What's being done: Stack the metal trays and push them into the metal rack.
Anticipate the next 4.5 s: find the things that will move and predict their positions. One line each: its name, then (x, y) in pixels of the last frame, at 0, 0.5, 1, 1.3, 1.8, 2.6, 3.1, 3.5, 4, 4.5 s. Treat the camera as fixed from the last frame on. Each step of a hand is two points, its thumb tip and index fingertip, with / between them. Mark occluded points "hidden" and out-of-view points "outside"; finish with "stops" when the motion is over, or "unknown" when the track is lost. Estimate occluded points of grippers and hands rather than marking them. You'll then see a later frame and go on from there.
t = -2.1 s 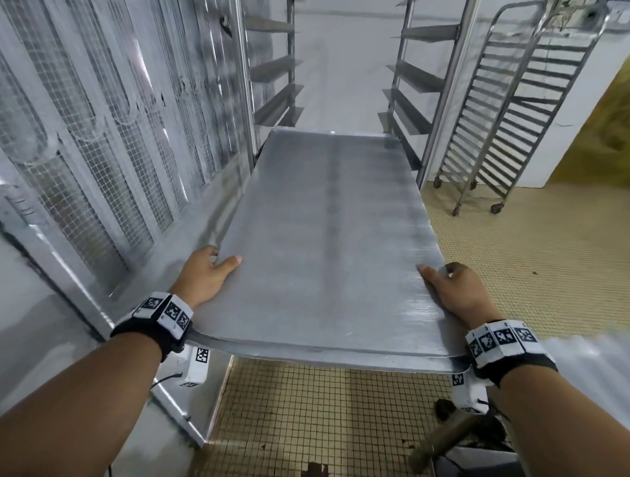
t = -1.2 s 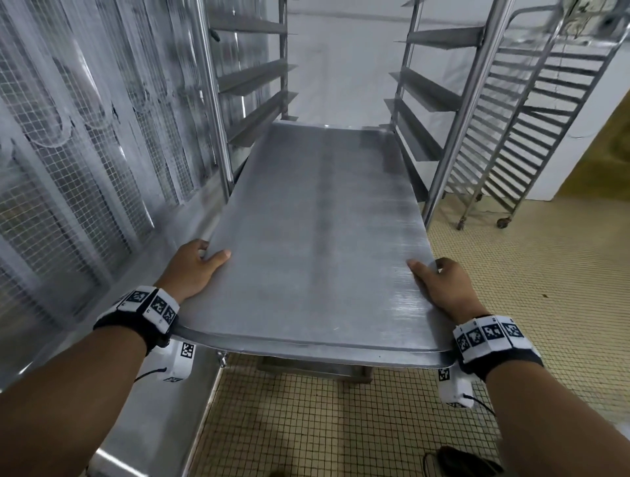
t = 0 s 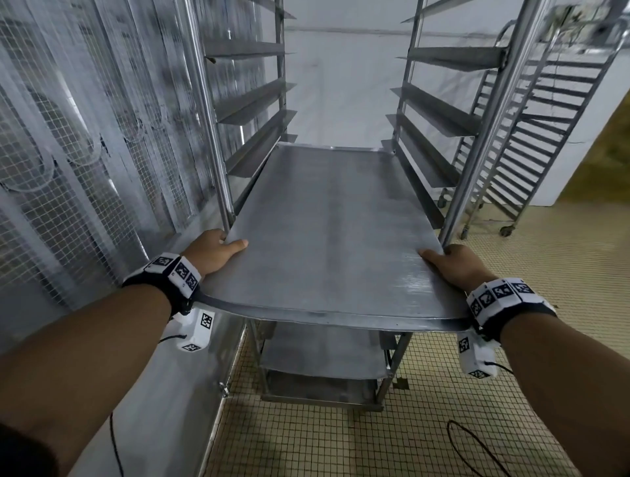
stack of flat metal trays: (335, 222) (341, 224) (349, 225) (345, 207) (337, 180) (328, 163) (404, 192) hidden hidden hidden
left hand: (247, 241)/(239, 251) (289, 283)/(278, 252) (306, 307)/(305, 292) (310, 284)/(305, 272) (315, 246)/(311, 240) (328, 240)/(329, 227) (548, 414)/(539, 410) outside outside outside
right hand: (420, 248)/(433, 260) (381, 275)/(391, 259) (349, 312)/(357, 302) (351, 288)/(353, 275) (351, 249)/(353, 240) (360, 240)/(360, 235) outside outside unknown

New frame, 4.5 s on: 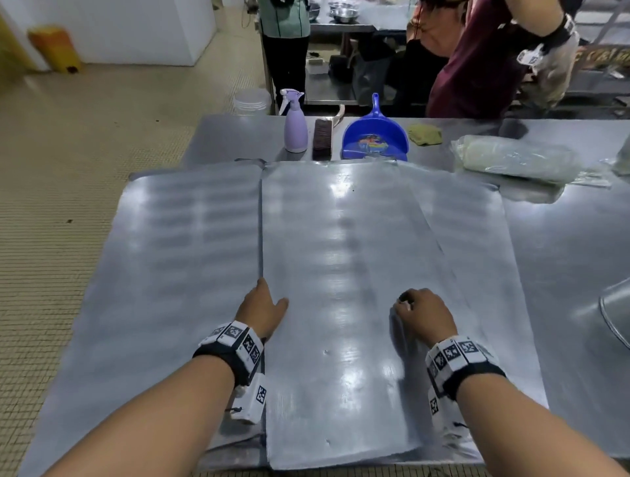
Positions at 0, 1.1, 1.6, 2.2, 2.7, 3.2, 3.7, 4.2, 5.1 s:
stack of flat metal trays: (352, 290) (392, 280) (412, 286) (418, 288) (431, 289) (436, 283) (444, 288) (454, 292) (446, 288)
left hand: (286, 296)/(266, 283) (335, 260)/(322, 245) (358, 246)/(347, 236) (358, 265)/(350, 257) (371, 291)/(361, 291) (362, 337)/(350, 334) (444, 466)/(427, 442) (437, 462)/(426, 452) (376, 404)/(344, 376)
right hand: (399, 304)/(399, 302) (475, 281)/(493, 270) (501, 295)/(510, 286) (518, 308)/(526, 308) (541, 323)/(546, 321) (558, 384)/(571, 378) outside/(505, 467) outside (579, 453)/(597, 429)

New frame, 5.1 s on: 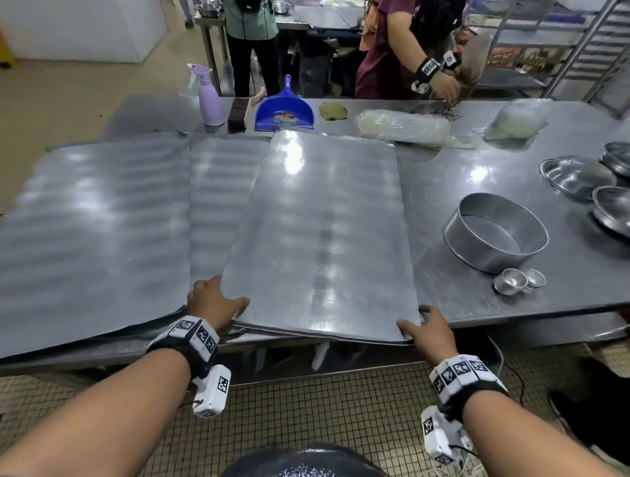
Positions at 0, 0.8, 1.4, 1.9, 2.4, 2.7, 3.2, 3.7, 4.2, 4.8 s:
stack of flat metal trays: (327, 224) (347, 247) (347, 271) (344, 274) (349, 298) (350, 300) (353, 298) (341, 288) (156, 227) outside
left hand: (246, 302)/(225, 287) (260, 326)/(243, 313) (266, 376)/(232, 352) (253, 341)/(246, 343) (252, 349)/(247, 356) (258, 357)/(248, 353) (261, 344)/(250, 349) (243, 331)/(233, 337) outside unknown
right hand: (398, 322)/(418, 308) (432, 346)/(440, 321) (448, 380)/(449, 341) (439, 323)/(445, 329) (455, 332)/(459, 350) (451, 331)/(447, 332) (451, 316)/(456, 324) (445, 292)/(449, 303) (302, 221)/(324, 204) outside/(28, 221)

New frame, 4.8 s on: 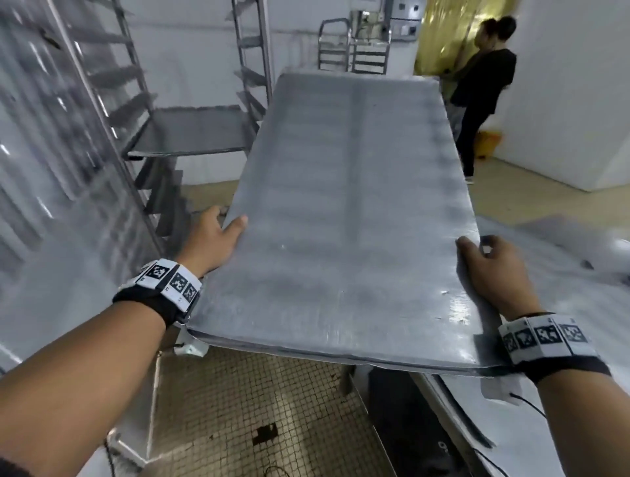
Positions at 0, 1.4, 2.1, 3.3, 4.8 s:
stack of flat metal trays: (354, 202) (212, 259) (210, 223) (212, 193) (205, 171)
left hand: (245, 217)/(238, 218) (102, 299)/(89, 304) (134, 254)/(116, 259) (151, 206)/(140, 213) (204, 212)/(203, 209)
right hand: (463, 239)/(474, 245) (301, 252)/(315, 265) (281, 224)/(293, 234) (262, 187)/(275, 194) (224, 213)/(224, 210)

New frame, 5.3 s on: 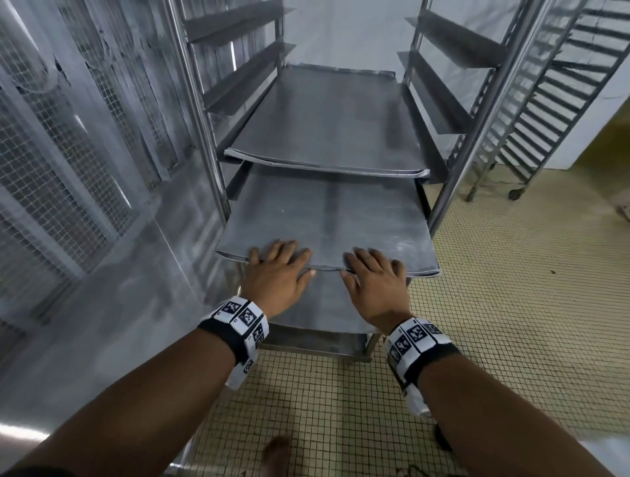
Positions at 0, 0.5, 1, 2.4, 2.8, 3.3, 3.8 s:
left hand: (310, 271)/(307, 250) (314, 224)/(312, 209) (317, 212)/(317, 210) outside/(574, 467) outside/(629, 461) outside outside
right hand: (344, 272)/(347, 257) (342, 224)/(343, 214) (348, 219)/(349, 208) outside outside outside outside

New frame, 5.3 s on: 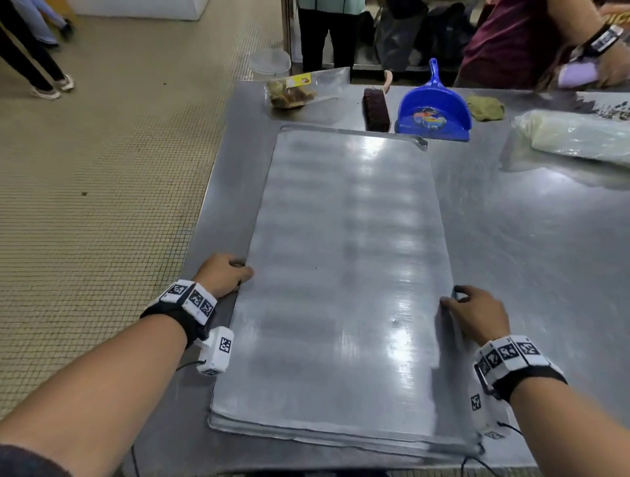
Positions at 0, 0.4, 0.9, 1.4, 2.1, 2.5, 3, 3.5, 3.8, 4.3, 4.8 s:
stack of flat metal trays: (346, 270) (343, 271) (360, 281) (367, 296) (352, 303) (368, 332) (430, 430) (428, 431) (429, 431) (443, 466) (443, 469)
left hand: (251, 274)/(253, 276) (251, 294)/(248, 293) (242, 374)/(234, 364) (315, 448)/(302, 431) (236, 415)/(227, 405) (246, 464)/(230, 437) outside outside outside outside outside
right hand: (445, 299)/(452, 293) (446, 336)/(455, 325) (457, 378)/(466, 364) (383, 457)/(387, 441) (453, 435)/(478, 417) (475, 470)/(499, 437) outside outside outside outside outside

